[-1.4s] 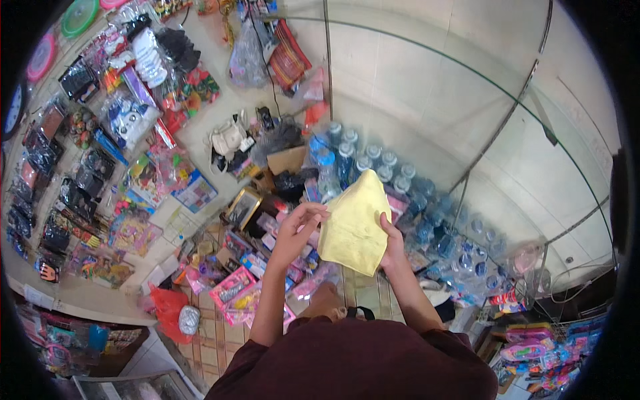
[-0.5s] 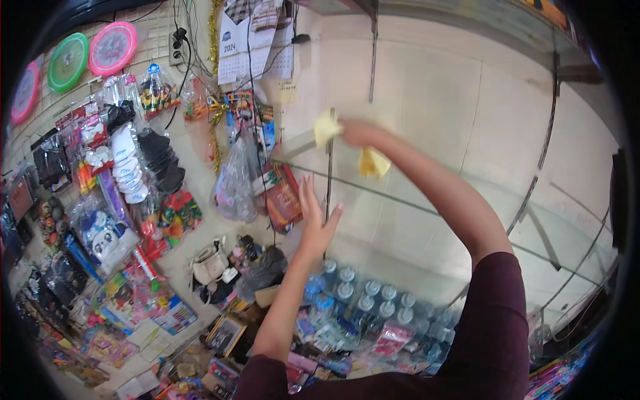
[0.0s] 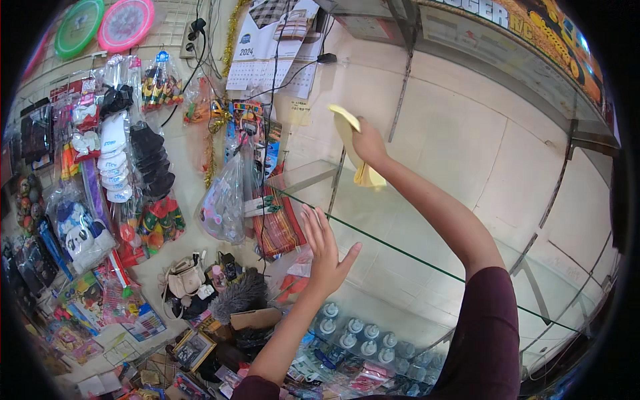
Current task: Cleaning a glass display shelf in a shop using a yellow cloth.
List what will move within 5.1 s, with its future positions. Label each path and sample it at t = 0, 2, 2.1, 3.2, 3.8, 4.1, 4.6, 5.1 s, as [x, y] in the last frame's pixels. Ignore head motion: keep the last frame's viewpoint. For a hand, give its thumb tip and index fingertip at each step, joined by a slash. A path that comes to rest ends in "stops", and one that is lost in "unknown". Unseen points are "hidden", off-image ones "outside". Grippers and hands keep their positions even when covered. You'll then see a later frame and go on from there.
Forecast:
yellow cloth: [348, 135] [296, 165] [290, 167] [284, 188] [397, 243] [434, 191] [312, 167] [307, 182]
left hand: [360, 244]/[318, 209] [351, 258]/[320, 209] unknown
right hand: [351, 132]/[351, 126] [309, 165]/[307, 160] [304, 168]/[300, 162] [294, 190]/[272, 183] [408, 242]/[387, 244] [438, 174]/[418, 163] [323, 166]/[316, 157] [313, 192]/[298, 181]

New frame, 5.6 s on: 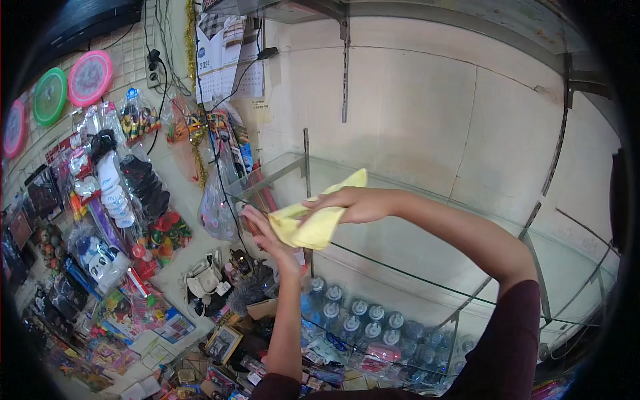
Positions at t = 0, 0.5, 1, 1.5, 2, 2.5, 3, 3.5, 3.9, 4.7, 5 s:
yellow cloth: [312, 222] [369, 150] [275, 173] [283, 163] [326, 175] [381, 167] [338, 172] [319, 137] [327, 164] [375, 186] [390, 195]
left hand: [258, 236]/[245, 210] [323, 228]/[281, 206] [322, 232]/[280, 207] [321, 230]/[278, 209] [325, 230]/[275, 208] [325, 230]/[279, 207] [327, 231]/[282, 206] [326, 232]/[282, 204] [333, 228]/[291, 193] [382, 220]/[371, 179] [353, 180]/[357, 172]
right hand: [330, 223]/[307, 215] [377, 141]/[370, 128] [282, 177]/[267, 170] [296, 163]/[279, 160] [321, 168]/[313, 170] [377, 151]/[372, 147] [326, 161]/[325, 152] [328, 106]/[320, 118] [347, 106]/[320, 125] [389, 114]/[366, 136] [398, 148]/[389, 164]

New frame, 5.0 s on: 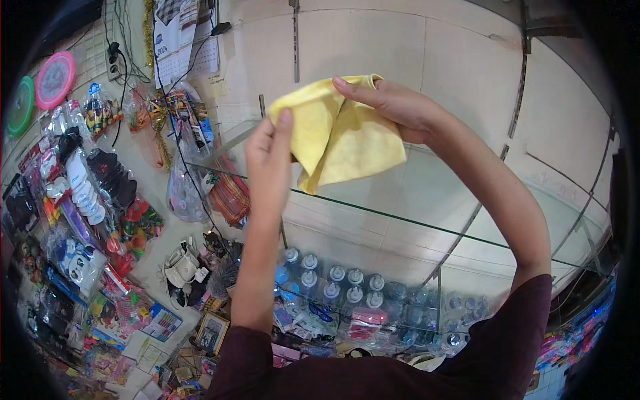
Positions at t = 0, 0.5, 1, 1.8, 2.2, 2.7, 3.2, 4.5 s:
yellow cloth: [340, 132] [376, 111] [407, 180] [415, 118] [321, 203] [248, 354] [273, 334] [279, 314]
left hand: [300, 120]/[305, 115] [267, 94]/[281, 85] [321, 114]/[332, 116] [348, 156]/[340, 138] [246, 273]/[218, 209] [208, 345]/[211, 340] [240, 333]/[232, 331] [267, 331]/[261, 326]
right hand: [340, 81]/[336, 104] [439, 96]/[431, 91] [364, 157]/[373, 126] [427, 56]/[398, 80] [382, 80]/[313, 125] [282, 329]/[272, 331] [305, 321]/[301, 303] [286, 337]/[284, 319]

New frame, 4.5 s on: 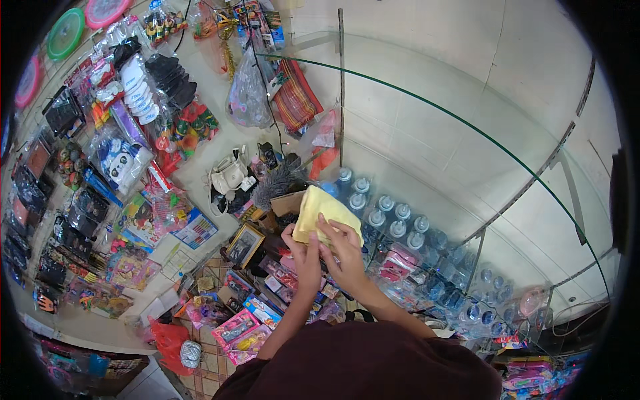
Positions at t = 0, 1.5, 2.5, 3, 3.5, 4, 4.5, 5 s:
yellow cloth: [326, 215] [338, 15] [266, 47] [259, 58] [253, 60] [256, 59] [290, 59] [433, 65]
left hand: [308, 232]/[303, 227] [338, 69]/[280, 64] unknown
right hand: [326, 242]/[330, 221] [336, 10]/[332, 7] [281, 47]/[282, 47] [278, 53]/[271, 53] [272, 55]/[265, 55] [275, 54]/[267, 54] [304, 51]/[280, 56] [429, 59]/[419, 73]

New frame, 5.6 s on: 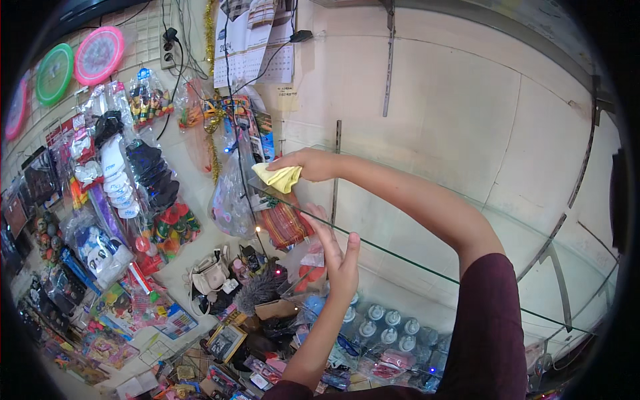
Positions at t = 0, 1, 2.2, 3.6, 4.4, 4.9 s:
yellow cloth: [279, 176] [361, 142] [342, 140] [308, 159] [466, 213] [426, 155]
right hand: [303, 173]/[271, 173] [376, 140]/[353, 130] [357, 141]/[335, 134] [325, 156]/[313, 151] [484, 227]/[463, 207] [456, 157]/[429, 153]

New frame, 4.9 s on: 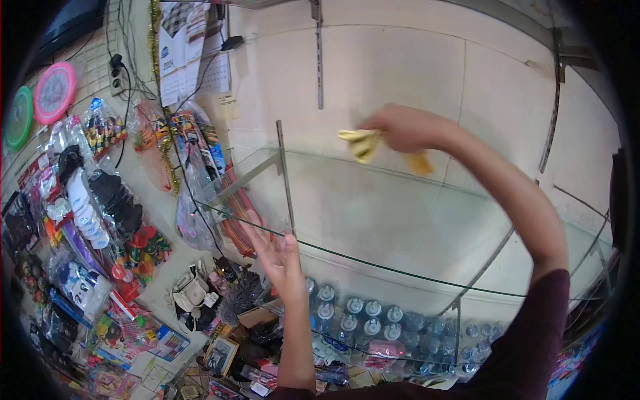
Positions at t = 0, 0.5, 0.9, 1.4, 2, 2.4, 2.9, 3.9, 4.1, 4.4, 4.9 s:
yellow cloth: [364, 143] [288, 166] [257, 180] [333, 170] [325, 161] [324, 164] [301, 215] [284, 225] [324, 251] [380, 156] [344, 182]
left hand: [290, 234]/[246, 219] [302, 236]/[249, 221] [302, 236]/[250, 222] [336, 246]/[265, 227] [341, 253]/[273, 234] [346, 250]/[272, 232] [348, 253]/[278, 233] [359, 257]/[262, 247] [349, 259]/[265, 251] [388, 268]/[295, 243] [399, 270]/[302, 242]
right hand: [396, 140]/[368, 140] [274, 163]/[278, 158] [246, 164]/[251, 164] [310, 161]/[313, 157] [297, 150]/[301, 149] [339, 165]/[337, 163] [277, 194]/[280, 192] [304, 218]/[305, 210] [304, 225]/[297, 218] [373, 153]/[369, 149] [364, 186]/[357, 183]

